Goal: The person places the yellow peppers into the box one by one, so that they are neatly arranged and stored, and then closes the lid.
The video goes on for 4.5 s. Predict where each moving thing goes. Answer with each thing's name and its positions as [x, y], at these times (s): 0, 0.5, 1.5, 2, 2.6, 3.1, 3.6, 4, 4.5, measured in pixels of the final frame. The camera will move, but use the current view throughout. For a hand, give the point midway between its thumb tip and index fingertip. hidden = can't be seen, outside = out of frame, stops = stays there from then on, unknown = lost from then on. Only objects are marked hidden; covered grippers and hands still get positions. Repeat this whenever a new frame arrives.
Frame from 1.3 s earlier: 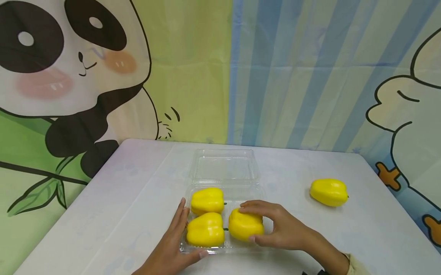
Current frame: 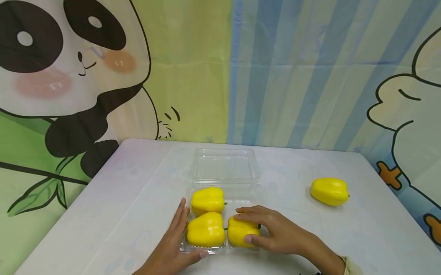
right hand: [237, 230] [238, 228] [261, 213] [275, 205] [294, 192] [314, 181] [333, 176] [332, 180] [326, 186]

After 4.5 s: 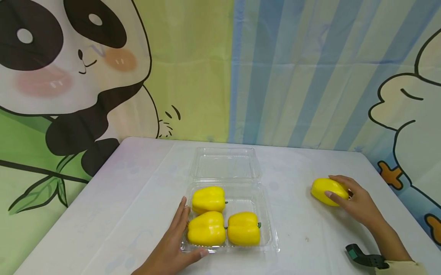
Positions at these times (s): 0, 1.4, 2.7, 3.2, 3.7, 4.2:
yellow bell pepper: [329, 192] [319, 191] [287, 192] [277, 192] [272, 192] [261, 193]
right hand: [327, 185] [317, 185] [287, 187] [276, 190] [272, 190] [260, 191]

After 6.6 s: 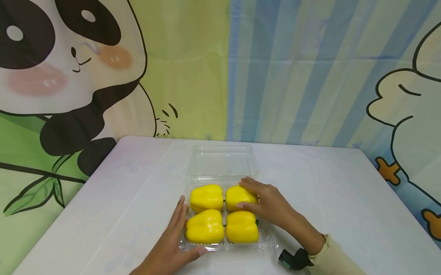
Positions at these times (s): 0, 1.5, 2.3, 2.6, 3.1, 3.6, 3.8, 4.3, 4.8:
right hand: [237, 195] [251, 177] [263, 162] [260, 159] [258, 156] [254, 158] [254, 159] [254, 155] [258, 150]

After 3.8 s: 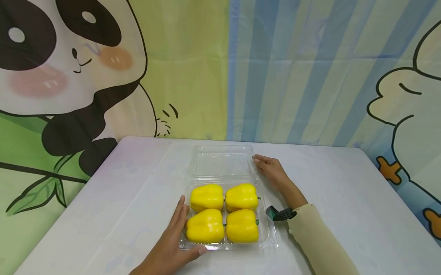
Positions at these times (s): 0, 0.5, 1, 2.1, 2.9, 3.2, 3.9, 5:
clear plastic clamshell box: [226, 199] [226, 198] [226, 195] [226, 189] [227, 198] [227, 203] [226, 210] [226, 212]
right hand: [254, 158] [254, 155] [258, 150] [263, 147] [272, 161] [275, 167] [272, 191] [269, 221]

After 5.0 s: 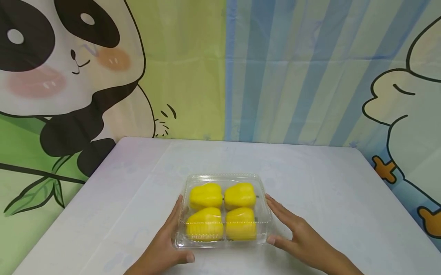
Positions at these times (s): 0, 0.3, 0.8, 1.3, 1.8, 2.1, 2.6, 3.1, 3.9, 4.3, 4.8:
left hand: [187, 222] [183, 215] [186, 217] [186, 220] [179, 229] [179, 230] [180, 227] [182, 239] stops

